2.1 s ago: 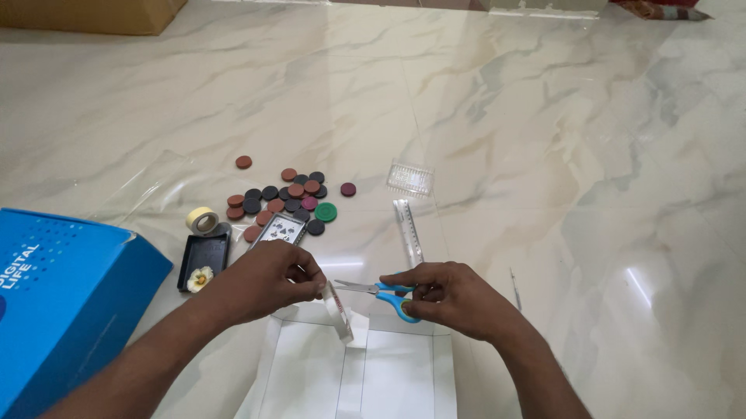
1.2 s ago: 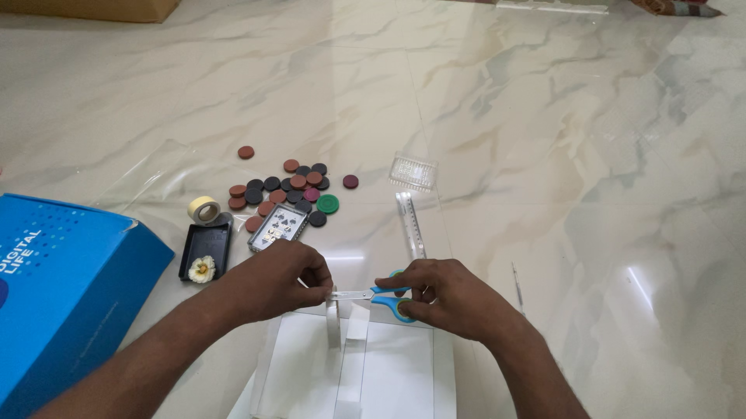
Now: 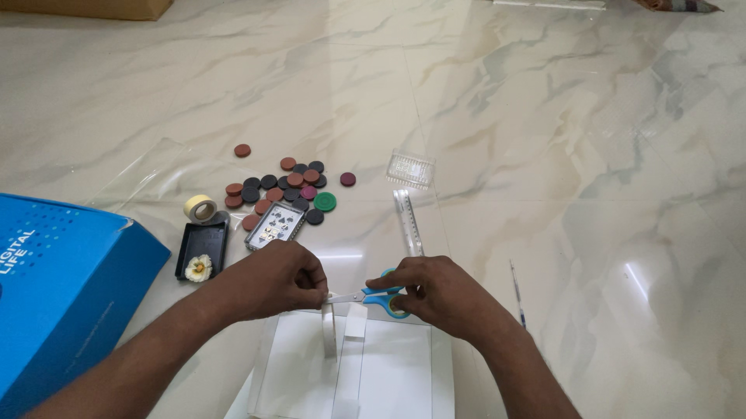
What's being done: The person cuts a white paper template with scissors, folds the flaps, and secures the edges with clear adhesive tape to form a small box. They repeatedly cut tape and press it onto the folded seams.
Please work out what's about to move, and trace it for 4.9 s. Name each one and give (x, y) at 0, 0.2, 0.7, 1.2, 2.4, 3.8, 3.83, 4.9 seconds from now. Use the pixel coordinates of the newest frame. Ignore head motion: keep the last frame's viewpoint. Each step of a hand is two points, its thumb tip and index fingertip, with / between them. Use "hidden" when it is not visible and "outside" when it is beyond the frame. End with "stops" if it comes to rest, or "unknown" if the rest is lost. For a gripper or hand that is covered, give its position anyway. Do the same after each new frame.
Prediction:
blue-handled scissors: (372, 298) (372, 297) (377, 288) (426, 257) hidden (431, 267) stops
clear tape roll: (329, 332) (329, 332) (354, 311) (354, 311) (391, 259) stops
left hand: (328, 296)/(316, 296) (328, 297)/(316, 297) (331, 281)/(321, 291) (311, 248)/(312, 264) (319, 270)/(318, 276) (288, 300)/(276, 301) (287, 299)/(276, 299) (275, 301)/(276, 280)
right hand: (394, 309)/(369, 287) (394, 310)/(369, 287) (398, 300)/(376, 274) (430, 271)/(437, 246) (396, 272)/(396, 259) (348, 299)/(350, 297) (347, 299)/(348, 298) (339, 312)/(344, 315)

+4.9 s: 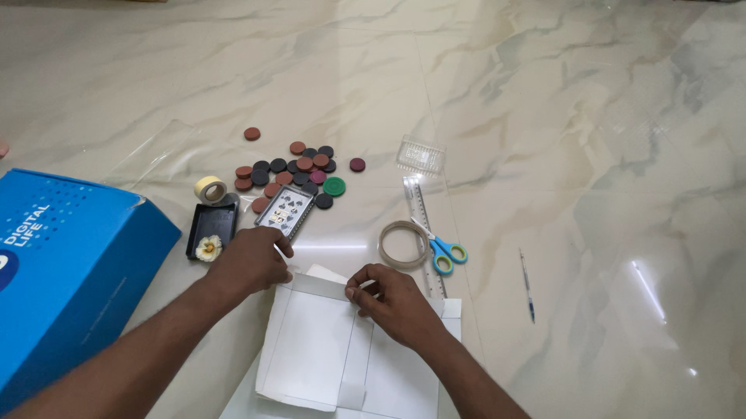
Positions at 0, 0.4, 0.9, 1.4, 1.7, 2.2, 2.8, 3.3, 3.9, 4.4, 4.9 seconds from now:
white paper box template: (359, 349) (358, 352) (356, 354) (354, 354) (352, 355) (354, 355) (362, 350) (372, 340) (372, 340) (375, 345) (379, 353)
left hand: (286, 279)/(287, 259) (286, 271)/(295, 268) (277, 277)/(274, 264) (276, 286)/(269, 287) (278, 286)/(272, 285) (285, 288)/(282, 279) (296, 287)/(293, 283) (299, 289)/(296, 285) (299, 284)/(308, 279) (301, 290)/(305, 286) (310, 290)/(306, 287)

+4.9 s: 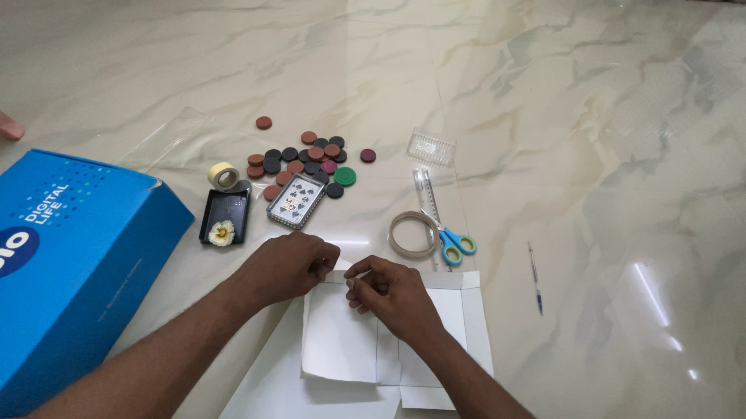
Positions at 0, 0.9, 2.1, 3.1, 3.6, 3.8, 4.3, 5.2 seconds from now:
left hand: (321, 274)/(318, 271) (327, 279)/(329, 277) (337, 280)/(331, 287) (333, 285)/(330, 282) (334, 287)/(330, 279) (335, 288)/(331, 280) (334, 289)/(332, 280) (319, 290)/(316, 277)

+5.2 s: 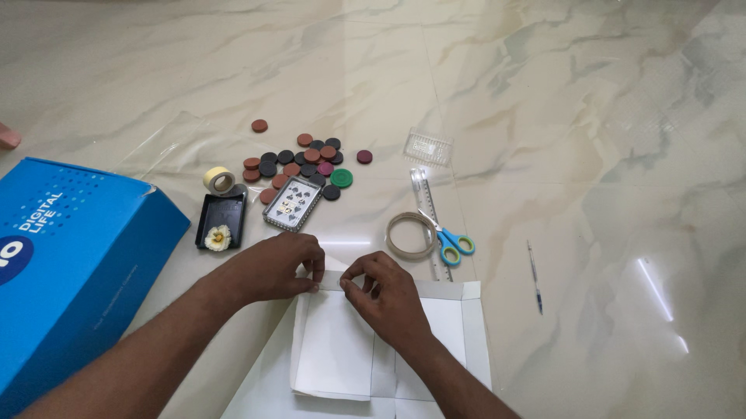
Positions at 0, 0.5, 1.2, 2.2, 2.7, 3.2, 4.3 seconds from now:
white paper box template: (385, 349) (385, 349) (395, 338) (417, 321) stops
left hand: (316, 293)/(313, 280) (320, 286)/(318, 280) (324, 282)/(327, 273) (327, 278)/(331, 271) stops

